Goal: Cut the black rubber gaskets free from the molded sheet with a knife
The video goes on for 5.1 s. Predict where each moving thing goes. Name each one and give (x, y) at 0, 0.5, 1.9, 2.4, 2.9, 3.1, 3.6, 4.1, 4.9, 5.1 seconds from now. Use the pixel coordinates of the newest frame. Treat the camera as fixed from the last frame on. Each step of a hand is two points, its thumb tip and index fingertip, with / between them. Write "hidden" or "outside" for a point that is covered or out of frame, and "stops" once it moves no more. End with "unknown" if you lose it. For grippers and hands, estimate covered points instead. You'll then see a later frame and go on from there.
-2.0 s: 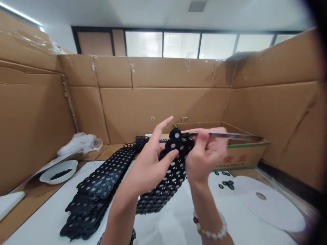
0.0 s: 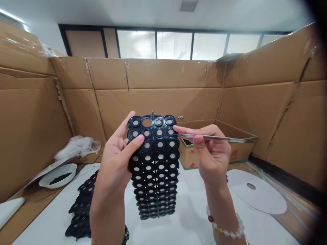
black molded rubber gasket sheet: (155, 163) (155, 173) (158, 172) (171, 164) (147, 156) (153, 157) (167, 178) (168, 175) (159, 180) (158, 181)
metal craft knife: (216, 138) (168, 164) (177, 152) (217, 158) (236, 126) (221, 131) (200, 138) (214, 148) (199, 184) (194, 196)
black rubber gasket: (135, 122) (149, 125) (165, 133) (178, 136) (206, 121) hidden hidden hidden hidden hidden
black rubber gasket: (170, 122) (178, 128) hidden hidden (160, 119) (168, 123) hidden hidden (176, 133) (177, 135)
left hand: (147, 133)/(134, 111) (159, 136)/(152, 116) (170, 149)/(164, 121) (176, 146)/(164, 119) (141, 131)/(142, 124) (148, 134)/(149, 125) (163, 143)/(164, 133) (177, 159)/(174, 134) (162, 153)/(164, 125) (160, 155)/(159, 141)
right hand: (194, 134)/(190, 136) (159, 153)/(153, 150) (171, 139)/(164, 144) (194, 140)/(190, 139) (226, 124)/(221, 125) (204, 127)/(205, 130) (190, 136)/(189, 141) (194, 142)/(193, 144) unknown

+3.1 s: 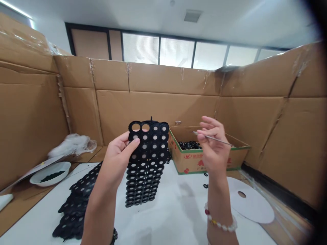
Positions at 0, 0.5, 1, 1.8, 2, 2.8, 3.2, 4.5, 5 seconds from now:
black molded rubber gasket sheet: (147, 161) (159, 181) (159, 178) (151, 182) (150, 183) (148, 183) (148, 182) (190, 175) (169, 187)
metal craft knife: (213, 139) (192, 145) (203, 155) (186, 188) (181, 198) (180, 194) (178, 195) (208, 196) (236, 164)
black rubber gasket: (163, 129) hidden hidden (169, 139) (171, 141) (172, 140) (170, 138) hidden hidden
left hand: (144, 138)/(146, 129) (158, 147)/(159, 138) (168, 164)/(168, 140) (155, 157)/(159, 131) (154, 159)/(153, 146) (154, 158)/(149, 144) (156, 156)/(154, 136) (169, 182)/(181, 135) (176, 157)/(177, 136)
right hand: (197, 134)/(199, 137) (183, 142)/(182, 147) (185, 148)/(184, 150) unknown

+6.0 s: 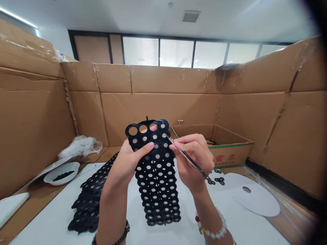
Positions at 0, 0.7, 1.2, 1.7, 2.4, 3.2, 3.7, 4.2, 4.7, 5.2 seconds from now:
black molded rubber gasket sheet: (155, 170) (158, 169) (160, 166) (158, 174) (153, 182) (167, 177) (165, 167) (159, 167) (154, 166) (167, 169)
metal craft knife: (188, 159) (185, 157) (187, 158) (182, 146) (172, 145) (186, 142) (207, 138) (214, 130) (216, 130) (199, 160)
black rubber gasket: (162, 126) (170, 128) (173, 129) hidden hidden hidden hidden (198, 127) hidden hidden
left hand: (157, 142)/(155, 127) (164, 142)/(160, 125) (168, 145)/(166, 127) (168, 149)/(173, 127) (165, 147)/(165, 121) (169, 155)/(163, 116) unknown
right hand: (175, 143)/(175, 149) (173, 142)/(173, 148) (177, 142)/(175, 148) (174, 137)/(172, 146) (167, 136)/(168, 145) (173, 135)/(173, 144) (186, 131)/(182, 137) (206, 123)/(209, 130) (207, 126)/(212, 133) (193, 167)/(199, 170)

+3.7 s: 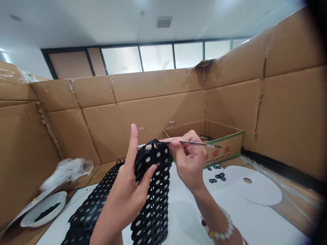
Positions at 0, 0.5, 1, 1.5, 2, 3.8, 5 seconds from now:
black molded rubber gasket sheet: (153, 187) (147, 188) (141, 188) (157, 187) (163, 183) (149, 180) (160, 193)
metal craft knife: (194, 143) (202, 131) (206, 130) (186, 175) (187, 158) (220, 241) (214, 184)
right hand: (172, 139)/(169, 146) (193, 125)/(198, 131) (196, 126)/(202, 133) (180, 186)/(189, 187) (169, 165)/(180, 175) unknown

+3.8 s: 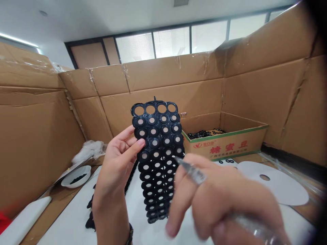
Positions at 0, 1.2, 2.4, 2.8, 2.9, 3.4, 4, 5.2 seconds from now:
black molded rubber gasket sheet: (158, 157) (168, 166) (168, 167) (166, 171) (165, 170) (161, 172) (157, 174) (163, 159)
metal craft knife: (225, 204) (224, 163) (235, 173) (236, 177) (234, 177) (235, 186) (255, 131) (192, 162)
left hand: (150, 140)/(143, 125) (148, 142)/(149, 125) (144, 144)/(138, 117) (142, 145)/(134, 117) (141, 145)/(132, 118) (139, 145)/(132, 120) (137, 145)/(136, 119) (154, 136)/(144, 117)
right hand: (199, 202)/(203, 244) (184, 135)/(202, 159) (188, 141)/(211, 168) (185, 142)/(210, 168) (186, 143)/(210, 170) (182, 149)/(206, 176) (308, 115)/(266, 102) (177, 156)/(175, 145)

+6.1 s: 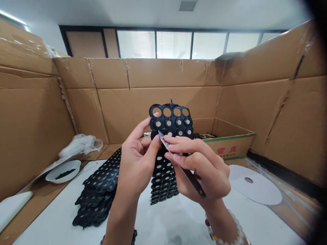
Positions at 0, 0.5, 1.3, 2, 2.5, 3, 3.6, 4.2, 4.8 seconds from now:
black molded rubber gasket sheet: (168, 153) (170, 164) (173, 167) (160, 163) (137, 143) (165, 157) (170, 166) (166, 176) (160, 176)
metal craft knife: (181, 163) (189, 171) (203, 152) (209, 135) (211, 129) (196, 132) (201, 130) (202, 149) (174, 167)
left hand: (167, 133)/(159, 115) (176, 142)/(177, 118) (183, 141)/(157, 109) (158, 134)/(145, 114) (126, 124)/(125, 120) (165, 135)/(167, 129) (176, 143)/(173, 142) (171, 146)/(170, 128) (164, 145)/(165, 122)
right hand: (173, 155)/(171, 168) (179, 154)/(178, 168) (178, 138)/(185, 139) unknown

